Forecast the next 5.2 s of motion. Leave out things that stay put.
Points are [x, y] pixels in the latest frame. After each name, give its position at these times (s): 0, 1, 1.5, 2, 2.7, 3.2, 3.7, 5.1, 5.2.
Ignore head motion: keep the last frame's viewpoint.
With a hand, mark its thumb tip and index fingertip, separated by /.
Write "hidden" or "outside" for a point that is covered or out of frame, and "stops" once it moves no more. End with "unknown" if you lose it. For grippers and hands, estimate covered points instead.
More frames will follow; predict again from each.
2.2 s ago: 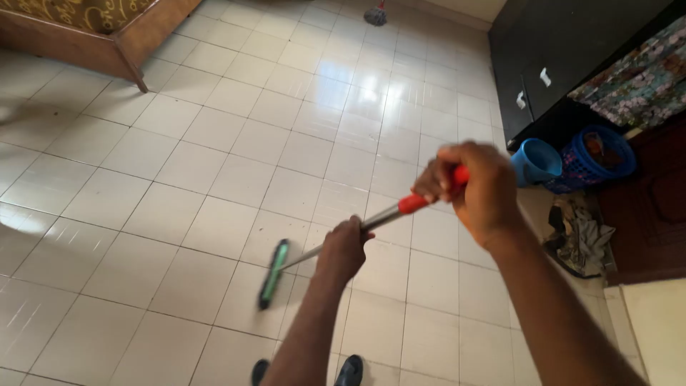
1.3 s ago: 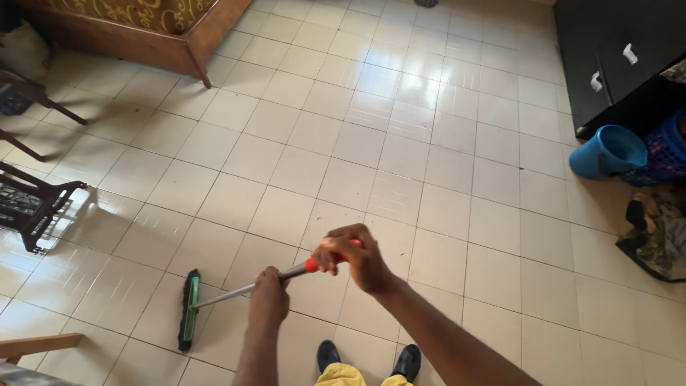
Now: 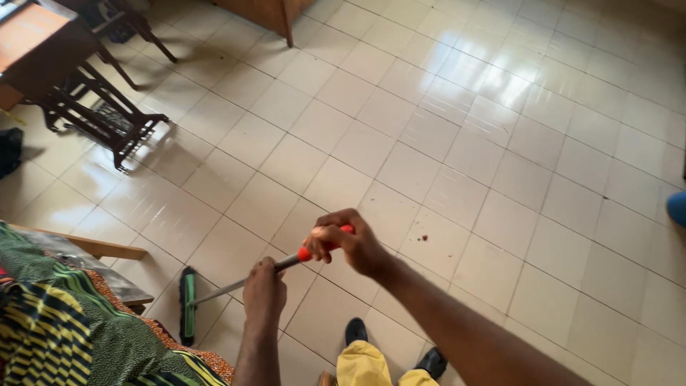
green broom with red-grip metal handle: [281, 266] [554, 154] [501, 153] [670, 136] [520, 85] [450, 75] [528, 13] [560, 29] [578, 17]
left hand: [281, 269]/[276, 271] [520, 187]/[510, 181] [475, 169]/[475, 163] [635, 166]/[622, 160] [495, 113]/[491, 110] [435, 101]/[432, 100] [514, 59]/[505, 57] [540, 74]/[537, 72] [555, 67]/[551, 64]
right hand: [320, 226]/[326, 250] [680, 38]/outside [584, 121]/[590, 147] outside [611, 23]/[608, 54] [513, 37]/[512, 56] outside outside outside

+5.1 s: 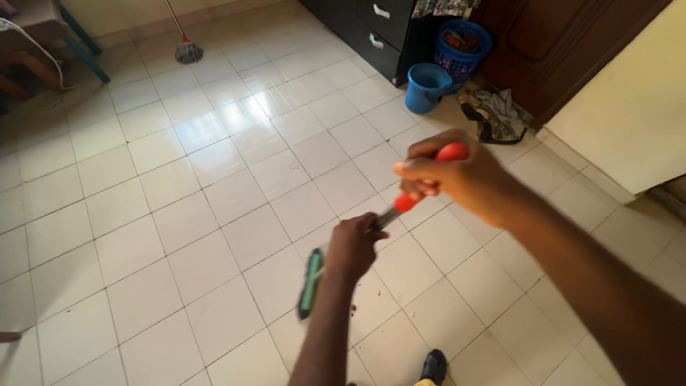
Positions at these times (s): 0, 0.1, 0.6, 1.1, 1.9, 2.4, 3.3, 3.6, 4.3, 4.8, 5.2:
green broom with red-grip metal handle: [382, 222] [390, 207] [333, 191] [406, 180] [413, 112] [243, 142] [303, 86] [266, 73] [317, 55] outside [261, 10]
left hand: [384, 231]/[377, 229] [393, 222]/[384, 219] [330, 203]/[326, 199] [387, 201]/[389, 199] [399, 142]/[400, 137] [258, 167]/[255, 162] [320, 115]/[318, 108] [274, 100]/[276, 97] [316, 79]/[319, 79] [331, 28]/[327, 24] [267, 36]/[266, 31]
right hand: [400, 168]/[436, 187] [400, 150]/[437, 171] [349, 135]/[370, 150] [446, 142]/[463, 158] [437, 18]/[452, 55] [260, 72]/[270, 107] outside/[323, 24] [285, 5]/[289, 28] [346, 3]/[343, 19] outside outside

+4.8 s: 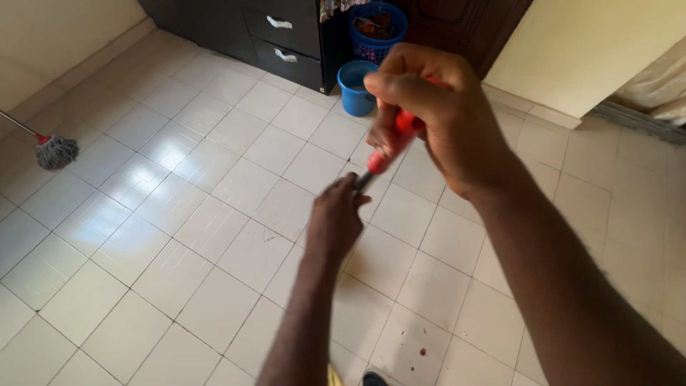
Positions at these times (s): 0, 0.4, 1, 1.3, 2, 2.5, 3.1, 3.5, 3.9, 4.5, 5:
green broom with red-grip metal handle: [360, 184] [220, 191] [290, 123] [269, 104] [239, 140] [373, 93] [393, 60] [352, 115] [400, 110] [218, 161] [178, 247]
left hand: [367, 195]/[358, 189] [234, 204]/[230, 197] [313, 147]/[305, 143] [297, 132]/[292, 128] [247, 159]/[246, 155] [378, 116]/[372, 112] [392, 89]/[386, 86] [347, 136]/[347, 135] [403, 134]/[401, 130] [246, 176]/[243, 171] [204, 248]/[205, 246]
right hand: [377, 84]/[384, 108] [242, 137]/[241, 151] [301, 35]/[313, 61] [233, 7]/[256, 31] [249, 100]/[261, 120] [419, 21]/[429, 40] outside [400, 58]/[405, 77] [462, 27]/[470, 50] [210, 60]/[229, 95] [170, 191]/[187, 220]

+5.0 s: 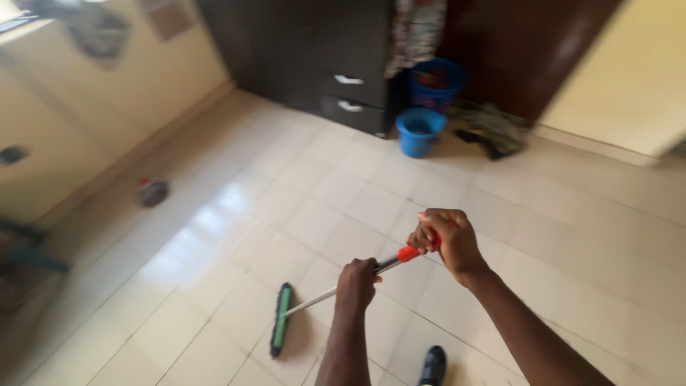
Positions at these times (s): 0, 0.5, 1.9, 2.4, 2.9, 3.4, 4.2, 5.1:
green broom with red-grip metal handle: [381, 267] [556, 293] outside [667, 281] [578, 257] outside [666, 280] outside
left hand: [372, 275]/[375, 272] [534, 300]/[530, 295] outside [604, 290]/[601, 281] [528, 270]/[530, 265] [651, 255]/[647, 254] [610, 297]/[596, 289] outside
right hand: [421, 212]/[437, 237] [651, 240]/outside outside outside [680, 245]/[681, 259] outside outside outside

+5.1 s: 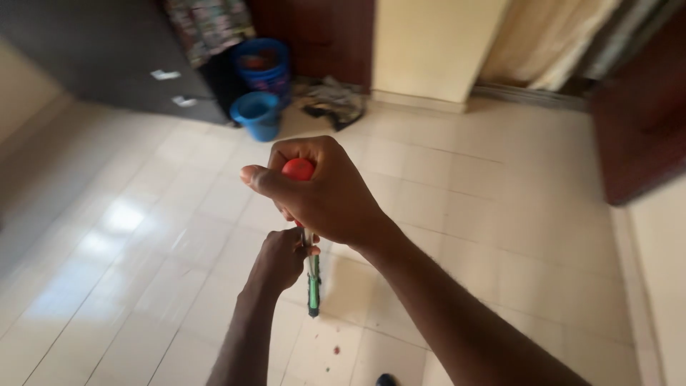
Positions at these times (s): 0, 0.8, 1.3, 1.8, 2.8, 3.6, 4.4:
green broom with red-grip metal handle: [309, 241] outside outside outside [486, 358] [408, 373] [416, 269]
left hand: [316, 248]/[312, 244] outside outside outside [432, 333]/[429, 326] [379, 372]/[373, 365] [407, 272]/[398, 264]
right hand: [246, 175]/[283, 202] outside outside outside [533, 371]/[568, 380] [440, 339]/[469, 352] [425, 208]/[449, 217]

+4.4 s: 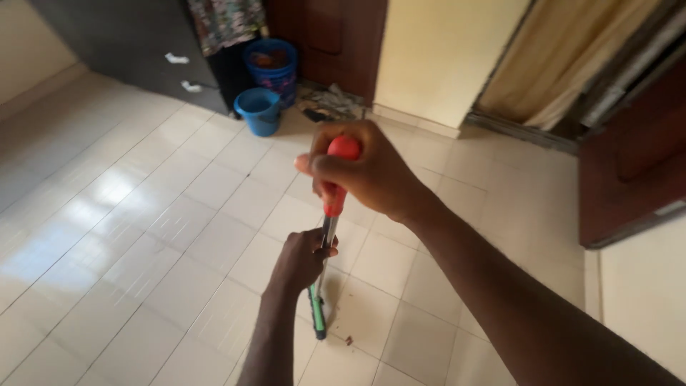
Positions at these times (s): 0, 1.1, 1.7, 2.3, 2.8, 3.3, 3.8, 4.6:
green broom with red-grip metal handle: [327, 238] [354, 272] [444, 218] [347, 345] [353, 286] [327, 294] [259, 360] [364, 266]
left hand: [337, 252]/[332, 244] [341, 292]/[338, 283] [407, 240]/[408, 233] [343, 334]/[327, 356] [350, 278]/[345, 266] [335, 268]/[334, 283] [262, 348]/[250, 338] [363, 252]/[366, 256]
right hand: [308, 165]/[328, 177] [395, 207]/[406, 227] [502, 135]/[518, 164] [375, 282]/[395, 304] [371, 212]/[398, 239] [287, 249]/[340, 272] [277, 326]/[297, 346] [346, 215]/[383, 240]

